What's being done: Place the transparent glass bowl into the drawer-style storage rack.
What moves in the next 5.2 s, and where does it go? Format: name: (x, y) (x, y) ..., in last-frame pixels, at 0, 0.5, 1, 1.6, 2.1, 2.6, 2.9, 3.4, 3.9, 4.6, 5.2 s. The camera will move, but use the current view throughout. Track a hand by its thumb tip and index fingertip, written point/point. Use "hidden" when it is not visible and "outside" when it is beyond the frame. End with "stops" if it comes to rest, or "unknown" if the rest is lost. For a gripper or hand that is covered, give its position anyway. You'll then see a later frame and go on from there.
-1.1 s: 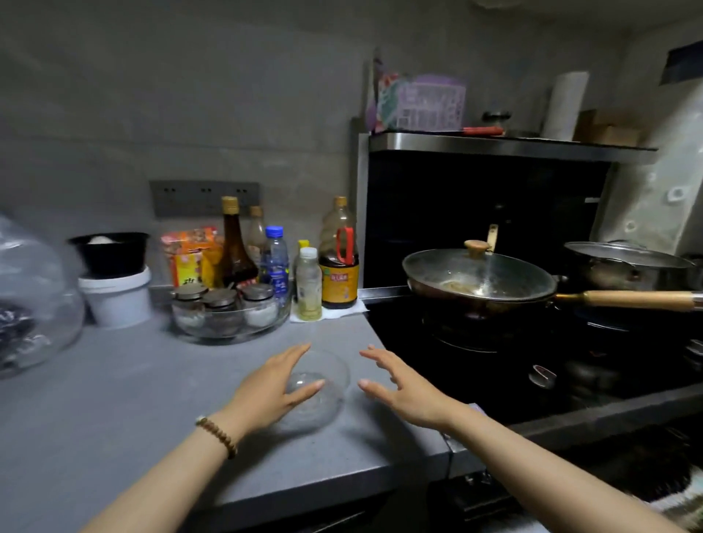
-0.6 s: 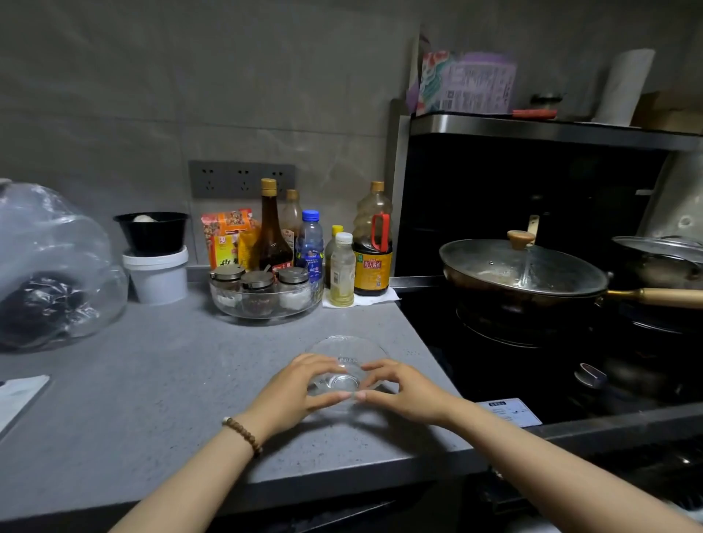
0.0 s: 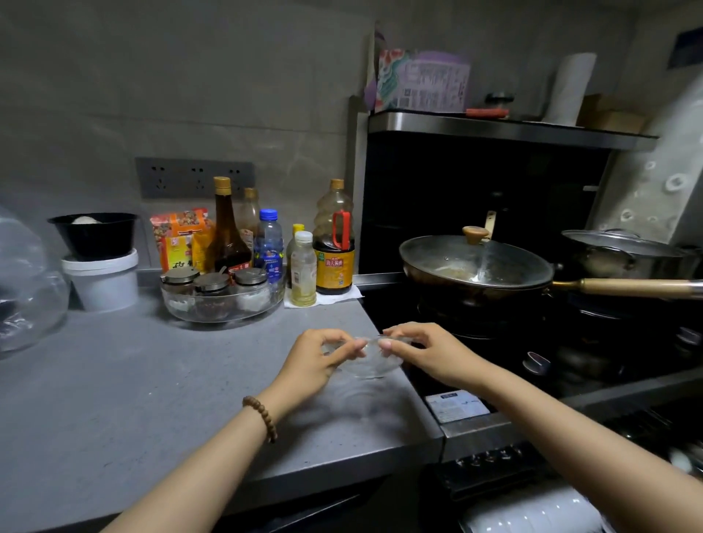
transparent glass bowl: (370, 356) (642, 415) (695, 502) (656, 532) outside outside outside outside outside hidden hidden
metal dish rack drawer: (560, 506) (560, 506) (560, 506) (560, 506) (560, 506) (560, 506) (560, 506) outside outside (614, 483) (595, 469)
left hand: (366, 343)/(367, 356) (620, 378)/(621, 407) (673, 463)/(672, 481) outside/(582, 493) outside/(578, 499) outside/(577, 499) outside/(583, 499) outside/(650, 468) (579, 455)/(571, 397) (587, 460)/(569, 396) (587, 459)/(570, 396)
right hand: (377, 344)/(380, 358) (649, 391)/(634, 408) (702, 485)/(688, 488) (647, 512)/(653, 522) (633, 528)/(640, 531) outside (638, 510)/(634, 504) outside outside/(686, 529) (558, 465)/(595, 440) (568, 466)/(599, 431)

